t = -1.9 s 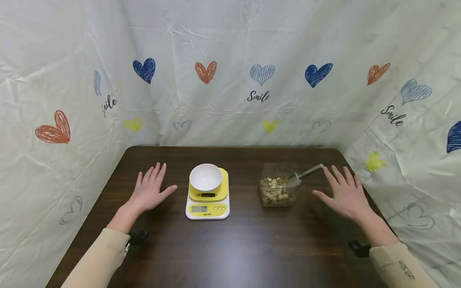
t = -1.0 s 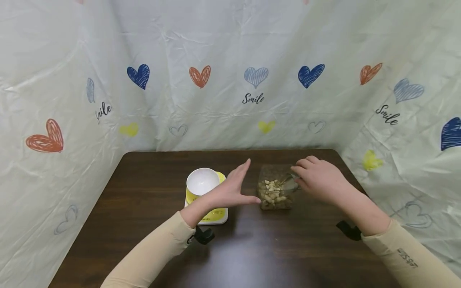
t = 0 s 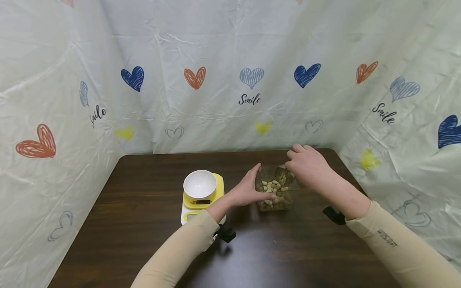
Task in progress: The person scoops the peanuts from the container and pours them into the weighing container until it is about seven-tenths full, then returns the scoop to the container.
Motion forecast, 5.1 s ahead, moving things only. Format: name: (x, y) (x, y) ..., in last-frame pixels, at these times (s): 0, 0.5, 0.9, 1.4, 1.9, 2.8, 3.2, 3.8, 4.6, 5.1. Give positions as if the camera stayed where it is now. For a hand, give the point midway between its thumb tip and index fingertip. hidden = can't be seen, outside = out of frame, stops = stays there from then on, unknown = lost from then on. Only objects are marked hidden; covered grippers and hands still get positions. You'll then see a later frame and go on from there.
metal scoop: (285, 175) (282, 176) (282, 182) (278, 184) (277, 182) (279, 178) (281, 176) (279, 177) (281, 175) (285, 173)
right hand: (300, 169) (294, 172) (294, 178) (291, 179) (291, 177) (292, 173) (294, 172) (292, 172) (295, 170) (299, 168)

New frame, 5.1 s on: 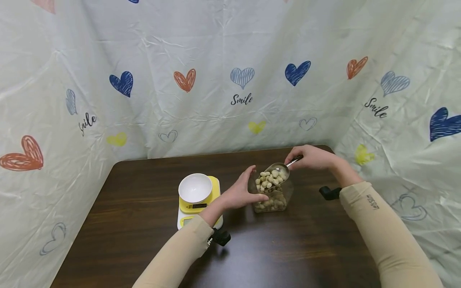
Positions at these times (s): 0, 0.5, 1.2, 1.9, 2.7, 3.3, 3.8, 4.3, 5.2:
metal scoop: (279, 172) (286, 169) (285, 171) (280, 167) (244, 170) (225, 172) (219, 171) (221, 171) (273, 162)
left hand: (268, 180) (268, 181) (262, 180) (199, 178) (195, 187) (197, 189) (197, 189) (197, 189) (233, 184)
right hand: (293, 167) (301, 164) (302, 169) (299, 166) (262, 169) (241, 170) (235, 168) (238, 167) (292, 157)

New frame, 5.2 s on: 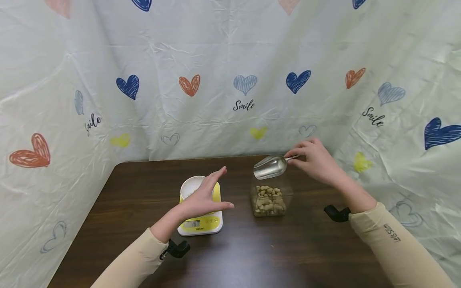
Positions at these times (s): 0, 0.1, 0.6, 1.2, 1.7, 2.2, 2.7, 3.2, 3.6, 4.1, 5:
metal scoop: (274, 166) (279, 169) (281, 177) (280, 182) (272, 187) (274, 185) (273, 185) (271, 184) (274, 181) stops
left hand: (235, 186) (242, 187) (261, 186) (267, 183) stops
right hand: (293, 161) (296, 163) (298, 172) (294, 176) (285, 183) (287, 180) (284, 179) (283, 179) (287, 176) (289, 174) (292, 175)

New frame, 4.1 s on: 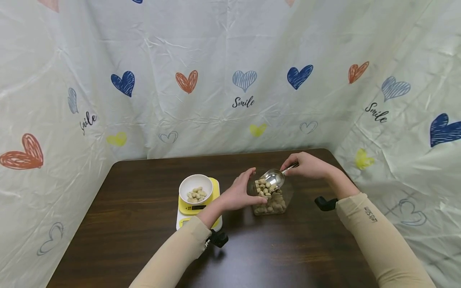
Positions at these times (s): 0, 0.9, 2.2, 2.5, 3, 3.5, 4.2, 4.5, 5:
metal scoop: (275, 178) (277, 178) (279, 177) (280, 176) (285, 174) (284, 170) (256, 166) (236, 171) (220, 177)
left hand: (267, 183) (268, 183) (268, 183) (268, 184) (268, 184) (265, 182) (205, 177) (192, 186) (196, 189)
right hand: (290, 172) (292, 173) (294, 172) (297, 171) (302, 169) (302, 167) (275, 165) (256, 169) (238, 173)

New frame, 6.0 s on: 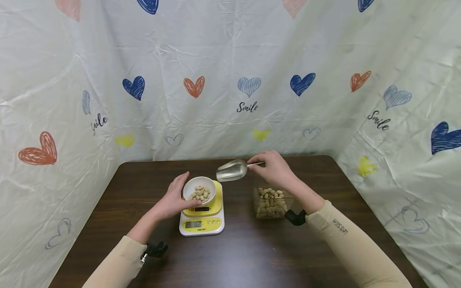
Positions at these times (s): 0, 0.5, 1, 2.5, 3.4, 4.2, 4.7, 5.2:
metal scoop: (236, 169) (278, 170) (283, 179) (277, 187) (278, 188) (277, 183) (279, 180) (280, 184)
left hand: (201, 187) (240, 184) (267, 187) stops
right hand: (254, 166) (297, 166) (300, 173) (288, 181) (291, 183) (293, 176) (294, 174) (296, 179)

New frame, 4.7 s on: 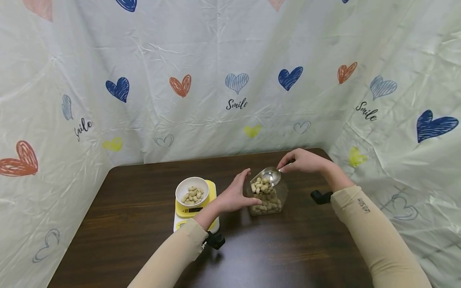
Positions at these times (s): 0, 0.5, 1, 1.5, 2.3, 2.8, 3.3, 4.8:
metal scoop: (271, 176) (272, 180) (275, 176) (279, 174) (267, 167) (243, 171) (221, 178) (264, 166)
left hand: (262, 184) (261, 184) (262, 184) (261, 184) (234, 173) (195, 178) (190, 191) (231, 188)
right hand: (285, 169) (288, 174) (291, 170) (297, 169) (286, 164) (263, 169) (240, 174) (283, 162)

